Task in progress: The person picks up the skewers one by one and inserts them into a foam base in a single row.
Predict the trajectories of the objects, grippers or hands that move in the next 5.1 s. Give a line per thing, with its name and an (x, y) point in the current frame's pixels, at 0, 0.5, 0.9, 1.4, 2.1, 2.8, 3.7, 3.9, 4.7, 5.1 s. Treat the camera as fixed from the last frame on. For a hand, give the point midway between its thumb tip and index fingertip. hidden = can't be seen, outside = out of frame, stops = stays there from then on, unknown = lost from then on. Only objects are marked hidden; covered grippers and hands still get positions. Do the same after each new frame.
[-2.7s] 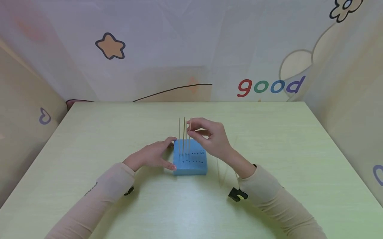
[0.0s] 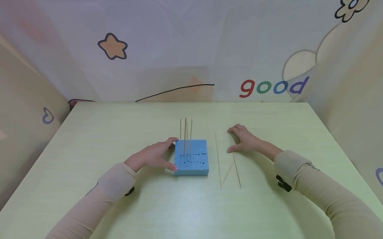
thin wooden skewer: (235, 159) (233, 158) (237, 153) (237, 144) (226, 132) (204, 128) (196, 135) stops
right hand: (227, 140) (228, 137) (230, 128) (232, 118) (228, 114) (206, 117) (196, 125) (196, 126) (217, 129) (229, 135)

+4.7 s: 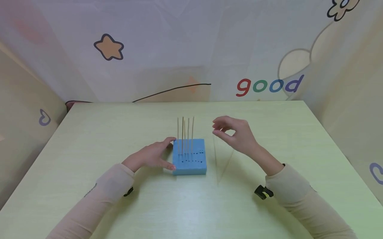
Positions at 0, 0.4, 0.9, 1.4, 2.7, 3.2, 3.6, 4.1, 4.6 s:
thin wooden skewer: (229, 160) (229, 160) (229, 160) (229, 159) (235, 156) (235, 140) (229, 131) (214, 125) (203, 127)
right hand: (214, 127) (226, 133) (237, 137) (235, 141) (236, 130) (236, 118) (229, 115) (217, 111) (205, 115)

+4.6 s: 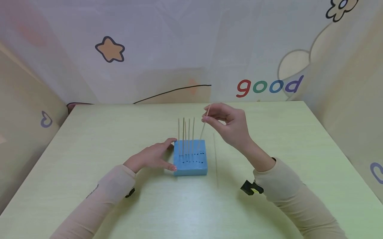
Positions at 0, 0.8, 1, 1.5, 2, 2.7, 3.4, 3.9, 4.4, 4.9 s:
thin wooden skewer: (203, 127) (199, 131) (198, 134) (197, 136) stops
thin wooden skewer: (216, 159) (216, 159) (216, 159) (216, 159) (216, 159) (216, 159) (216, 159) (215, 159) (217, 155) (218, 147)
right hand: (205, 116) (200, 120) (198, 124) (197, 127) (212, 128) (215, 137) (212, 140) (211, 140) (215, 132) (216, 123)

